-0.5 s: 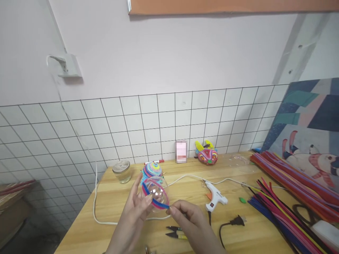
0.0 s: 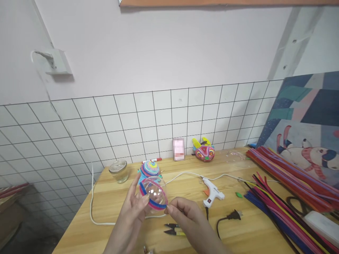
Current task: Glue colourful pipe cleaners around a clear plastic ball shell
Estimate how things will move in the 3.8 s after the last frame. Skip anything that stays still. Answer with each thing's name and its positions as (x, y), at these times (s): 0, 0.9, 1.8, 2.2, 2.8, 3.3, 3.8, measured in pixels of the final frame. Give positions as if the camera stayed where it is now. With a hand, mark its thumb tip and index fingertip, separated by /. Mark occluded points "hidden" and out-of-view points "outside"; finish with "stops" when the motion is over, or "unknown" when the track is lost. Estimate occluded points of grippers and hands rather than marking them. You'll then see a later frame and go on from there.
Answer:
clear plastic ball shell with pink rim: (154, 195) (155, 197) (161, 201) (163, 203) (163, 214) (164, 218) (165, 219)
blue pipe cleaner: (155, 205) (156, 206) (157, 211) (157, 216) (146, 226) stops
left hand: (146, 190)/(140, 172) (147, 190)/(144, 173) (148, 188)/(143, 174) (146, 191)/(136, 170) (141, 221)/(146, 202) (142, 227)/(141, 198) (143, 230)/(146, 205)

